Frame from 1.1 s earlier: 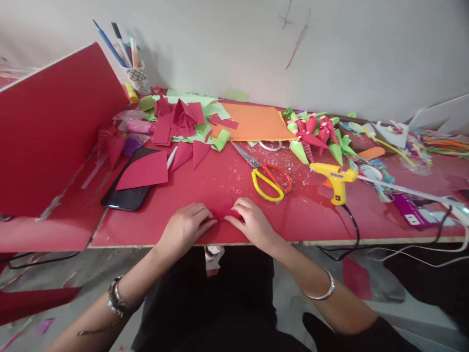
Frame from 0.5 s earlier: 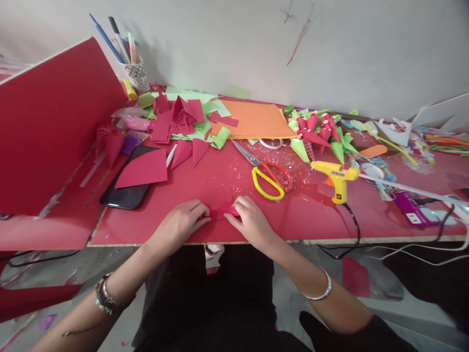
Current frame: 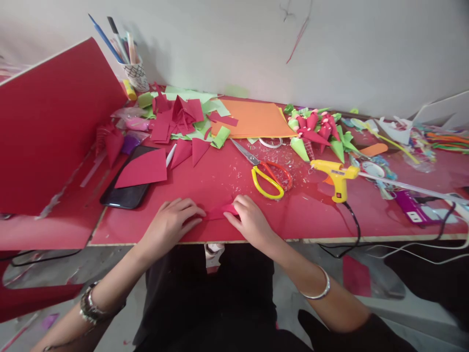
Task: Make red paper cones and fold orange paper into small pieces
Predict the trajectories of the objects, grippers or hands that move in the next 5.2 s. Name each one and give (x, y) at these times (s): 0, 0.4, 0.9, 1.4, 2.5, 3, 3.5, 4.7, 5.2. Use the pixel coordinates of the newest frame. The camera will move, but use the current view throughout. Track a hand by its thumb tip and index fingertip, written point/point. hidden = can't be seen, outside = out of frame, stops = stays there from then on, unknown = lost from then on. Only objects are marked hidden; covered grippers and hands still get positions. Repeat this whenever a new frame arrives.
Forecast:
red paper cone: (220, 212) (225, 210) (226, 209) (224, 211) (225, 208) (233, 213) stops
yellow hot glue gun: (336, 177) (336, 177) (336, 177) (336, 177) (336, 177) (336, 177) (335, 174) (260, 209) (259, 209)
left hand: (201, 219)/(203, 216) (202, 226)/(225, 221) (198, 228)/(221, 219) (181, 231)/(202, 222) (218, 219)/(224, 215) (220, 226)/(234, 211) (223, 219)/(231, 202) (214, 216)/(225, 207) (214, 215)/(225, 208)
right hand: (226, 211)/(231, 217) (226, 211)/(230, 214) (224, 213)/(233, 212) (242, 213)/(244, 210) (232, 212)/(228, 216) (285, 208)/(276, 207) (326, 187)/(340, 178) (267, 218)/(269, 210) (273, 217)/(273, 215)

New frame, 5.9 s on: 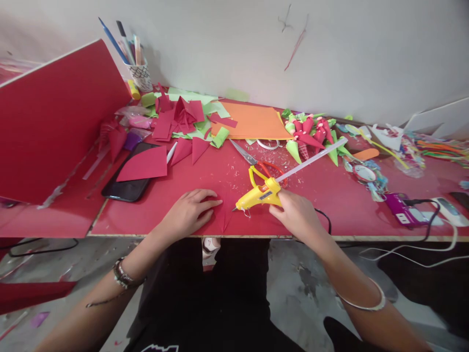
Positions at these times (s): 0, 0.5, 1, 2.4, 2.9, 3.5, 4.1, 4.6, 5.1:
yellow hot glue gun: (261, 197) (267, 188) (267, 187) (333, 181) stops
left hand: (211, 210)/(222, 204) (211, 210)/(222, 203) (211, 211)/(222, 203) (227, 222)/(226, 201) (227, 221)/(227, 200) (223, 220)/(224, 202) (220, 213)/(219, 202) (219, 210)/(218, 202) (216, 209)/(217, 197)
right hand: (276, 202)/(272, 197) (279, 196)/(279, 193) (279, 195)/(279, 191) (300, 218)/(309, 200) (237, 222)/(233, 195) (233, 218)/(229, 204) (229, 210)/(236, 193) (228, 208)/(235, 187) (227, 208)/(235, 185)

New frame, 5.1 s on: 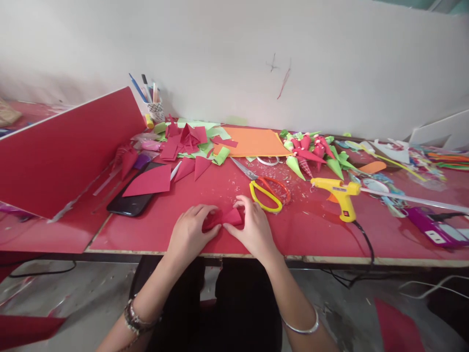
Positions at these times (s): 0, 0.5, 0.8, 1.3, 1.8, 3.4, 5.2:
red paper cone: (225, 218) (227, 218) (227, 219) (230, 218) (227, 218) (227, 220) (235, 179)
left hand: (216, 224)/(217, 211) (205, 225)/(207, 208) (196, 227)/(196, 203) (234, 259)/(228, 230) (230, 265)/(224, 231) (229, 247)/(223, 228) (230, 181)/(227, 186)
right hand: (228, 223)/(235, 199) (228, 224)/(235, 200) (229, 223)/(235, 201) (229, 223)/(235, 199) (230, 225)/(227, 205) unknown

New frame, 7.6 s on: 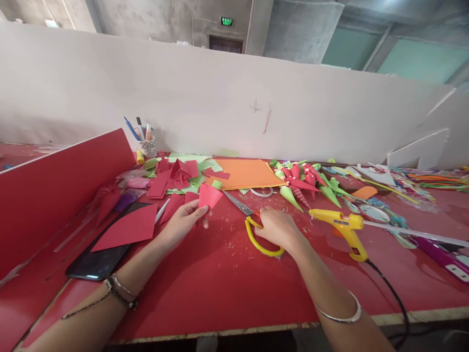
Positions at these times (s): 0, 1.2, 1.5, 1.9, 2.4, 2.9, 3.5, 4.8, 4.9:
red paper cone: (209, 198) (182, 192) (180, 190) (179, 192) (185, 196) (186, 196) (188, 198) (194, 204) (194, 204)
scissors with yellow and red handles: (255, 220) (245, 207) (245, 216) (243, 219) stops
left hand: (210, 207)/(209, 213) (189, 192)/(191, 204) (188, 192)/(187, 207) (189, 194)/(190, 204) (196, 200)/(192, 214) (196, 199)/(194, 212) (193, 197)/(191, 217) stops
right hand: (258, 226)/(262, 221) (240, 217)/(247, 213) (238, 223)/(254, 221) (238, 229)/(250, 224) (237, 229)/(253, 226) (240, 230)/(254, 228) (237, 234)/(247, 227) (239, 233)/(251, 231) (239, 233)/(250, 230)

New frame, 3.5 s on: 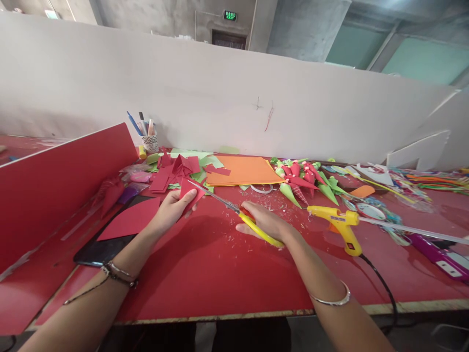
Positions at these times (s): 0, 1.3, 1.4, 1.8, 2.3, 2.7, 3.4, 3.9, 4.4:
red paper cone: (191, 192) (195, 198) (195, 197) (200, 204) (199, 203) (192, 196) (168, 183) (181, 189) (198, 204)
scissors with yellow and red handles: (243, 214) (244, 214) (244, 214) (243, 215) (248, 201) (254, 204) (260, 206) stops
left hand: (195, 191)/(193, 210) (195, 191)/(194, 213) (195, 191)/(194, 213) (202, 196)/(198, 219) (210, 211)/(200, 216) (204, 205)/(191, 209) (183, 183)/(177, 194) (199, 196)/(192, 204) (212, 214)/(206, 215)
right hand: (237, 227)/(247, 221) (238, 226)/(250, 224) (238, 226)/(250, 224) (237, 228)/(248, 224) (242, 207)/(255, 211) (254, 206)/(262, 206) (207, 193)/(202, 195) (203, 163)/(194, 148) (211, 213)/(202, 192)

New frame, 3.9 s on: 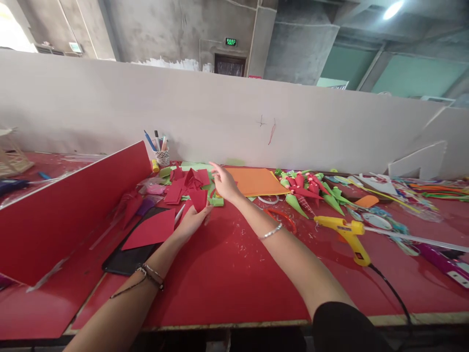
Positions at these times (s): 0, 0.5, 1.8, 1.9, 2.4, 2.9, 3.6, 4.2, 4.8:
red paper cone: (199, 200) (214, 214) (243, 219) (243, 220) (240, 215) (240, 214) (233, 221) (235, 218) (235, 215)
left hand: (215, 206)/(208, 214) (227, 224)/(221, 225) (228, 220)/(217, 237) (228, 218)/(216, 235) (227, 213)/(219, 232) (222, 209)/(219, 227) (234, 227)/(231, 228) (232, 224)/(229, 230) (229, 222)/(221, 231)
right hand: (216, 176)/(208, 163) (227, 223)/(219, 203) (236, 230)/(235, 207) (236, 229)/(235, 209) (239, 221)/(236, 211) (241, 217)/(237, 212) (237, 221)/(232, 223) (239, 220)/(235, 224) (240, 215)/(247, 224)

